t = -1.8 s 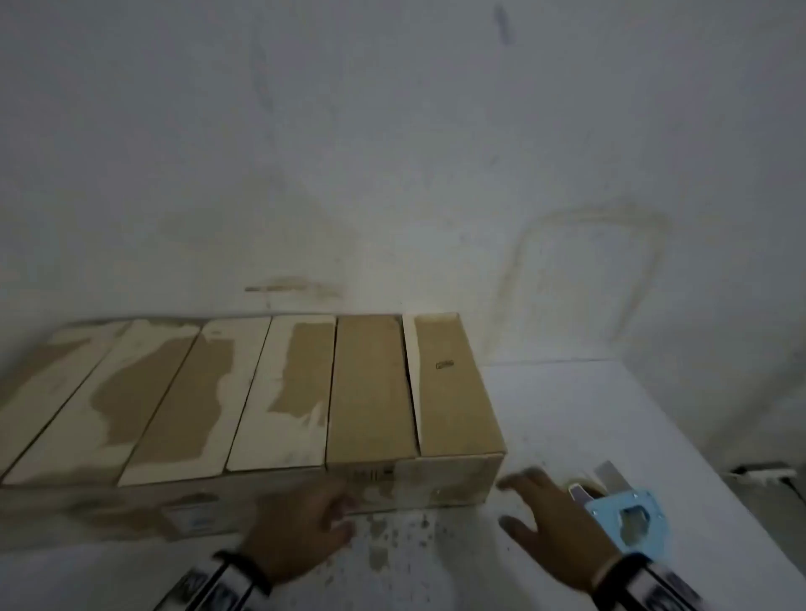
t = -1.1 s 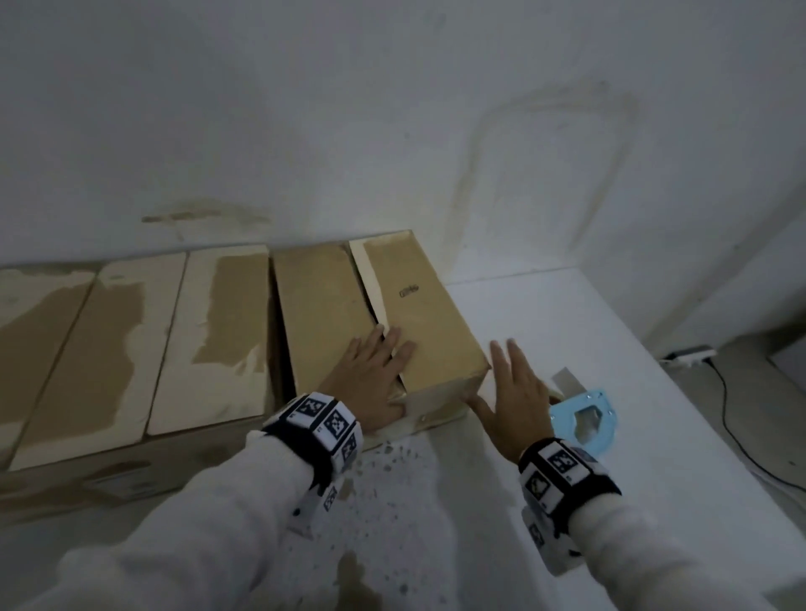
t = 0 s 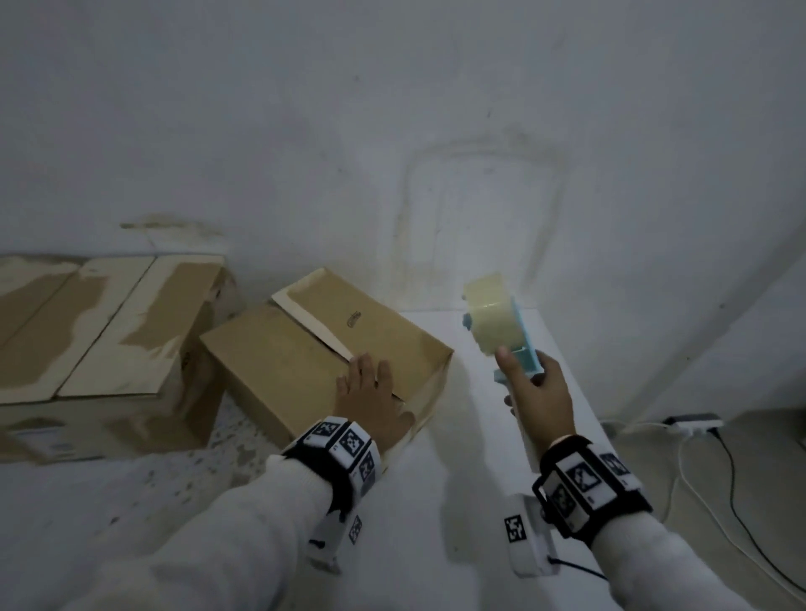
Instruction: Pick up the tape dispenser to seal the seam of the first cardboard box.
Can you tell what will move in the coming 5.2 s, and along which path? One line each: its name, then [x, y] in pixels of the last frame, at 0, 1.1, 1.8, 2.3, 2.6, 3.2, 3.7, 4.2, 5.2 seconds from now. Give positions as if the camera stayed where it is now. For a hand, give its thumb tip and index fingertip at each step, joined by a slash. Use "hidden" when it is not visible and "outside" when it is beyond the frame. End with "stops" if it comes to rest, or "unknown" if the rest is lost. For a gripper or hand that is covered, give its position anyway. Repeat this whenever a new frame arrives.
plain brown cardboard box: [327, 365] [326, 375] [326, 375] [326, 375] [326, 375] [326, 375] [326, 375] [326, 375] [350, 375]
light blue tape dispenser with tape roll: [501, 333] [374, 293] [314, 263] [306, 276] [308, 278] [300, 285] [386, 333] [413, 358] [479, 390]
left hand: [410, 411]/[384, 362] [329, 309]/[344, 327] [271, 283]/[265, 285] [283, 307]/[262, 316] [279, 304]/[279, 299] [282, 318]/[289, 317] [290, 312]/[291, 297] [370, 402]/[338, 336] [417, 422]/[418, 369]
right hand: [499, 350]/[518, 354] [371, 363]/[387, 346] [339, 330]/[348, 321] [333, 341]/[339, 329] [331, 340]/[343, 331] [324, 339]/[338, 337] [407, 397]/[422, 395] [413, 417]/[429, 417] [480, 454]/[484, 440]

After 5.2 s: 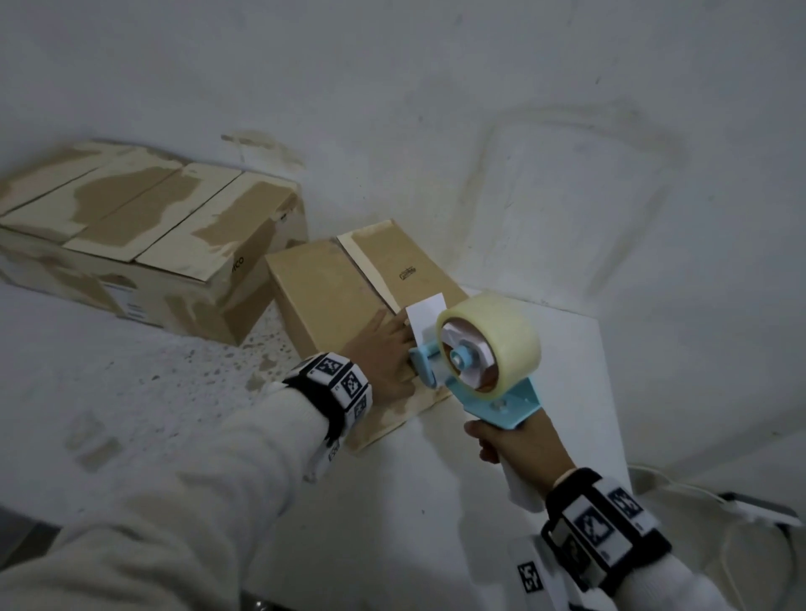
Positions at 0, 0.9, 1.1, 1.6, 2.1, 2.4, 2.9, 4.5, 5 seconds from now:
plain brown cardboard box: [368, 315] [376, 309] [376, 307] [375, 309] [393, 322] [387, 311] [396, 304] stops
light blue tape dispenser with tape roll: [481, 360] [505, 405] [494, 406] [493, 421] [535, 341] [473, 299] [400, 265] [358, 290] [355, 296]
left hand: [419, 380]/[437, 332] [437, 358]/[433, 319] [429, 357]/[427, 317] [437, 366]/[419, 319] [406, 389]/[426, 334] [343, 346]/[385, 318] [328, 225]/[363, 284] unknown
right hand: [469, 430]/[478, 418] [479, 468]/[501, 478] [466, 466]/[485, 471] [467, 482]/[487, 489] [491, 406]/[517, 417] [446, 373]/[463, 372] [384, 338]/[398, 334] [339, 346]/[349, 336] unknown

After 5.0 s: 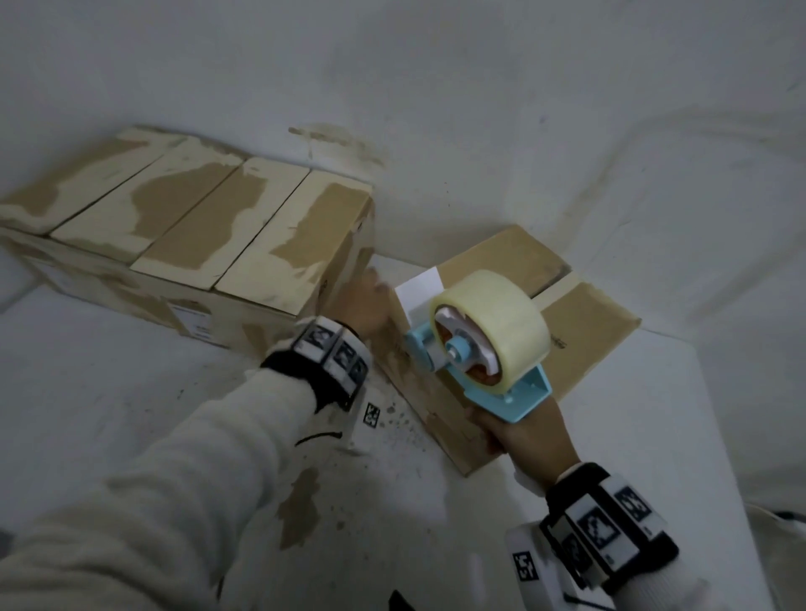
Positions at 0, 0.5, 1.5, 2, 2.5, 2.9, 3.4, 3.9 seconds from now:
light blue tape dispenser with tape roll: [493, 353] [497, 366] [584, 471] [602, 510] [620, 517] [602, 509] [574, 479] [648, 470]

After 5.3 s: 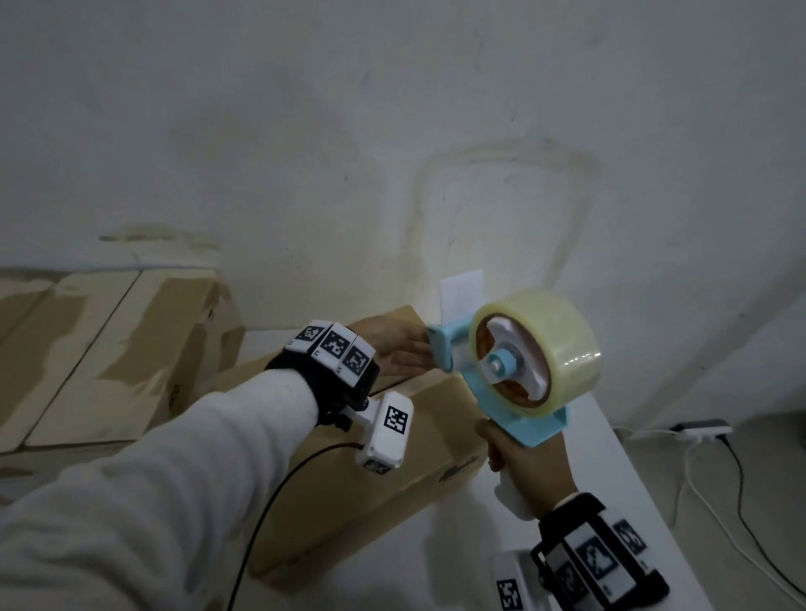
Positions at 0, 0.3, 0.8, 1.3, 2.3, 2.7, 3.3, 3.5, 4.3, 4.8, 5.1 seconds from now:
plain brown cardboard box: [359, 441] [359, 441] [359, 441] [359, 441] [359, 441] [359, 441] [339, 412] [334, 407] stops
light blue tape dispenser with tape roll: [519, 365] [510, 360] [505, 385] [506, 389] [487, 354] [537, 430] [535, 438] [517, 401] [530, 447] [523, 446] [536, 463]
left hand: [434, 342]/[438, 347] [415, 303]/[418, 295] [406, 299]/[398, 273] [412, 305]/[381, 285] unknown
right hand: [479, 428]/[499, 446] [471, 417]/[496, 432] [482, 420]/[499, 439] [476, 413]/[500, 437] [479, 416]/[490, 413] [537, 503]/[553, 504] [532, 517]/[551, 527] [527, 489]/[551, 498] [541, 538]/[563, 549] [514, 527]/[536, 526] [529, 551]/[545, 547]

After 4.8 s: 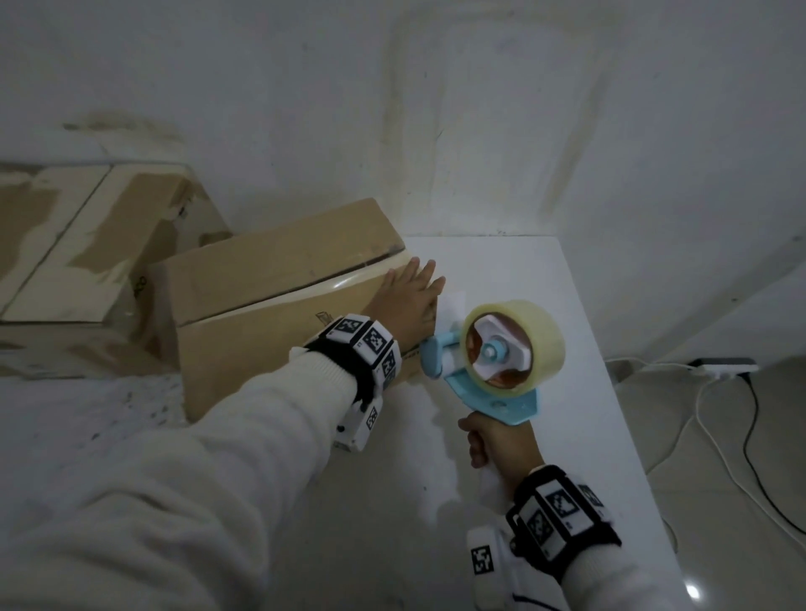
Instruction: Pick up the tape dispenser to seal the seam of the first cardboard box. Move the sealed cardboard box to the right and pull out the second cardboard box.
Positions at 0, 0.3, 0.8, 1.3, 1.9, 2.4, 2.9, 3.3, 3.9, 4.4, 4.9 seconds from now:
plain brown cardboard box: [296, 306] [298, 305] [300, 300] [316, 289] [317, 296] [334, 298] [339, 299] [348, 310] [355, 310] stops
light blue tape dispenser with tape roll: [499, 360] [511, 377] [463, 436] [404, 467] [436, 462] stops
left hand: [429, 307]/[442, 275] [442, 318]/[440, 276] [458, 327]/[450, 297] [443, 347]/[462, 277] [259, 308]/[245, 279] [248, 311]/[206, 276] [236, 296]/[216, 271] [239, 287]/[237, 257] [253, 240]/[245, 209] [262, 228]/[258, 211] [261, 226]/[244, 190]
right hand: [463, 429]/[482, 428] [476, 451]/[491, 448] [497, 485]/[500, 452] [443, 460]/[427, 422] [405, 295]/[410, 275] [422, 315]/[443, 292] [428, 320]/[454, 295] [446, 302]/[448, 289] [438, 246]/[434, 244] [436, 226]/[437, 209] [427, 222]/[436, 195]

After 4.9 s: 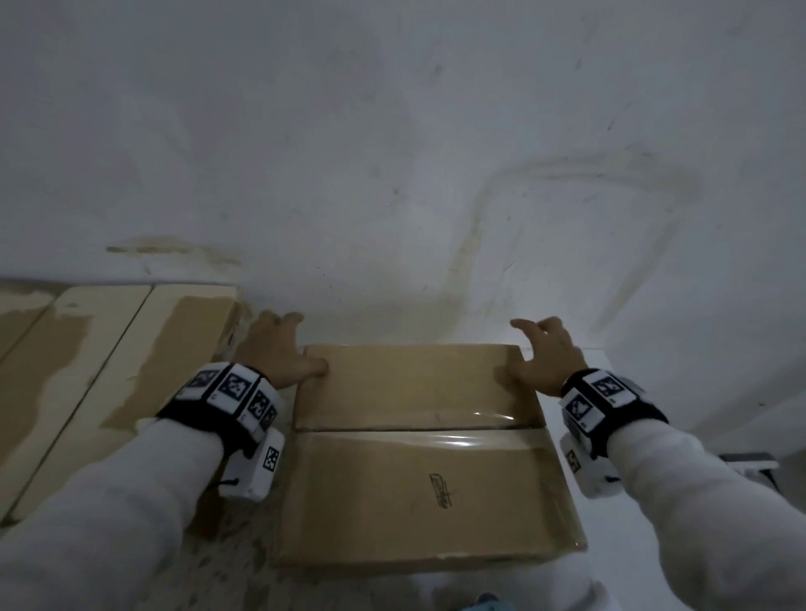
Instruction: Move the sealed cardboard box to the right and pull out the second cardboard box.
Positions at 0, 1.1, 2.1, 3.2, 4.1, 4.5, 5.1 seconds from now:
plain brown cardboard box: [424, 451] [424, 451] [431, 460] [416, 425] [423, 431] stops
left hand: [329, 364]/[305, 319] [323, 369]/[303, 381] [330, 411]/[315, 373] [325, 410]/[298, 385] [295, 505]/[295, 493] [258, 506]/[278, 505] [264, 505]/[270, 519]
right hand: [509, 361]/[511, 327] [496, 375]/[516, 342] [514, 395]/[521, 366] [509, 420]/[538, 393] [531, 523]/[547, 491] [541, 520]/[547, 508] [551, 511]/[561, 523]

